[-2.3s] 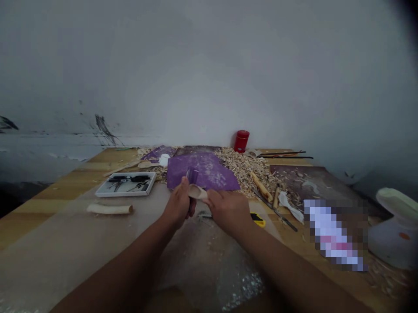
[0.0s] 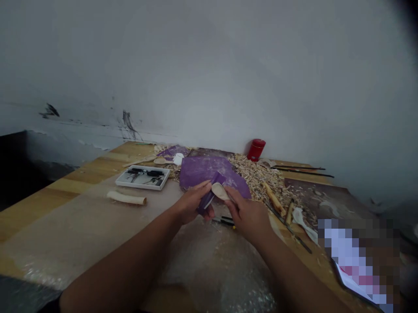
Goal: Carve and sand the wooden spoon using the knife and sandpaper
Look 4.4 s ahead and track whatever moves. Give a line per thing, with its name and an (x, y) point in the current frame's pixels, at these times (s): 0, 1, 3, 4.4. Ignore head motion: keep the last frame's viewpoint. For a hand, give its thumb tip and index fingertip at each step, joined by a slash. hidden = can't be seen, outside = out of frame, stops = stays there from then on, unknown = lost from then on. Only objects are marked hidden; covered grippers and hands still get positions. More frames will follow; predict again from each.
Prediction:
small carved wooden spoon: (224, 196) (220, 192) (218, 193) (214, 195)

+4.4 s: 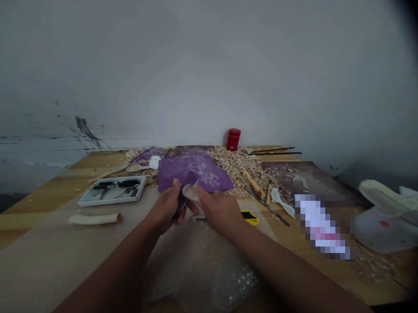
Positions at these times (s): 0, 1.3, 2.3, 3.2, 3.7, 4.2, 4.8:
small carved wooden spoon: (193, 196) (187, 202) (203, 187) (185, 206) (189, 186) stops
left hand: (181, 183)/(197, 197) (177, 182)/(196, 192) (180, 184)/(198, 193) (179, 183)/(192, 188) (181, 184)/(193, 193) (180, 186)/(197, 204) (181, 184)/(196, 200)
right hand: (201, 204)/(196, 188) (198, 203)/(189, 196) (202, 198)/(193, 189) (193, 208)/(183, 199) (193, 204)/(188, 190) stops

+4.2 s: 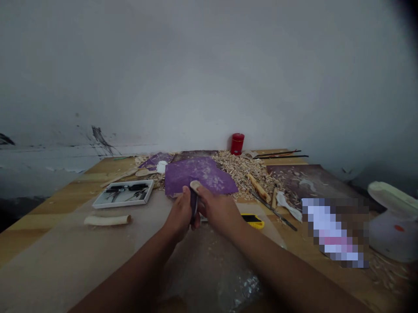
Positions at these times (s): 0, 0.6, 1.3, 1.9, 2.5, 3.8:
small carved wooden spoon: (197, 188) (196, 188) (195, 191) (228, 171) (208, 190) (206, 191)
left hand: (187, 189)/(203, 207) (187, 187)/(202, 203) (190, 188)/(205, 204) (195, 190)/(207, 197) (185, 186)/(204, 198) (194, 189)/(201, 196)
right hand: (201, 206)/(196, 189) (201, 207)/(196, 190) (203, 209)/(197, 190) (232, 176)/(224, 166) (213, 197)/(206, 185) (216, 198)/(207, 186)

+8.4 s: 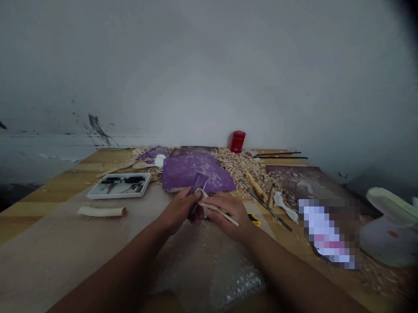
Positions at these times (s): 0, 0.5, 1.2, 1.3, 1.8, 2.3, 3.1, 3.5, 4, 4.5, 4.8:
small carved wooden spoon: (215, 208) (215, 212) (226, 199) (212, 229) (221, 202) (210, 232) (217, 217) (220, 205) (209, 235) (224, 202) (234, 197)
folded purple sandpaper block: (197, 190) (201, 199) (197, 204) (198, 199) (198, 198) (201, 197) (200, 196) (196, 206) (201, 199) (198, 203) (197, 197)
left hand: (201, 191)/(203, 201) (197, 191)/(205, 221) (195, 189)/(206, 210) (195, 189)/(204, 209) (196, 186)/(206, 209) (198, 188)/(203, 210) (199, 189)/(204, 211) (198, 189)/(204, 213) (198, 190)/(204, 211) (198, 190)/(205, 213) (195, 187)/(206, 199)
right hand: (211, 217)/(204, 203) (210, 214)/(201, 214) (214, 202)/(206, 202) (203, 221)/(195, 224) (212, 204)/(205, 202) (204, 224)/(195, 223) (209, 217)/(200, 212) (209, 213)/(201, 209) (203, 226)/(197, 221) (216, 206)/(210, 201) (229, 196)/(224, 189)

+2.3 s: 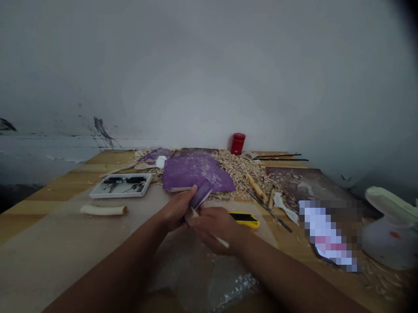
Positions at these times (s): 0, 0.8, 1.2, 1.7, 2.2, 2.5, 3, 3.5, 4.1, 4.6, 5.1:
small carved wooden spoon: (209, 230) (216, 214) (220, 203) (208, 232) (223, 200) (233, 195) (225, 201) (224, 201) (211, 220) (210, 216) (224, 205)
folded purple sandpaper block: (201, 196) (200, 194) (195, 204) (200, 198) (198, 202) (196, 196) (202, 199) (200, 201) (203, 193) (203, 192) (205, 199)
left hand: (198, 187)/(203, 209) (199, 188)/(204, 209) (198, 187)/(204, 211) (198, 188)/(203, 209) (198, 189)/(204, 211) (194, 185)/(206, 198) (209, 204)/(200, 198) (204, 198)/(207, 187) (201, 192)/(202, 184) (194, 184)/(203, 191) (197, 189)/(200, 200)
right hand: (203, 221)/(195, 220) (208, 215)/(200, 210) (208, 211)/(201, 207) (202, 223)/(197, 219) (215, 203)/(209, 199) (227, 194)/(223, 187) (219, 206)/(213, 198) (218, 205)/(211, 198) (203, 222)/(196, 217) (205, 219)/(197, 213) (224, 204)/(216, 200)

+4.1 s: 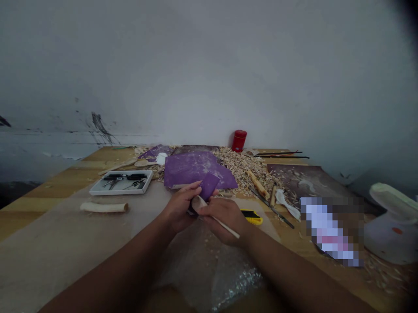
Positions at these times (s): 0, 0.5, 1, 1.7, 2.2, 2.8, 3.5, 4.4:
small carved wooden spoon: (214, 217) (213, 213) (229, 202) (221, 209) (216, 217) (224, 205) (215, 216) (215, 217)
folded purple sandpaper block: (206, 190) (206, 189) (208, 196) (195, 204) (199, 198) (195, 200) (197, 194) (200, 196)
left hand: (204, 189)/(205, 181) (197, 181)/(205, 188) (200, 186)/(203, 197) (199, 186)/(207, 201) (199, 183)/(208, 192) (199, 183)/(206, 194) (196, 181)/(210, 185) (199, 185)/(202, 209)
right hand: (207, 219)/(199, 214) (209, 216)/(200, 210) (228, 201)/(220, 197) (216, 213)/(208, 204) (214, 216)/(205, 207) (216, 211)/(209, 202) (212, 220)/(203, 209) (213, 218)/(204, 212)

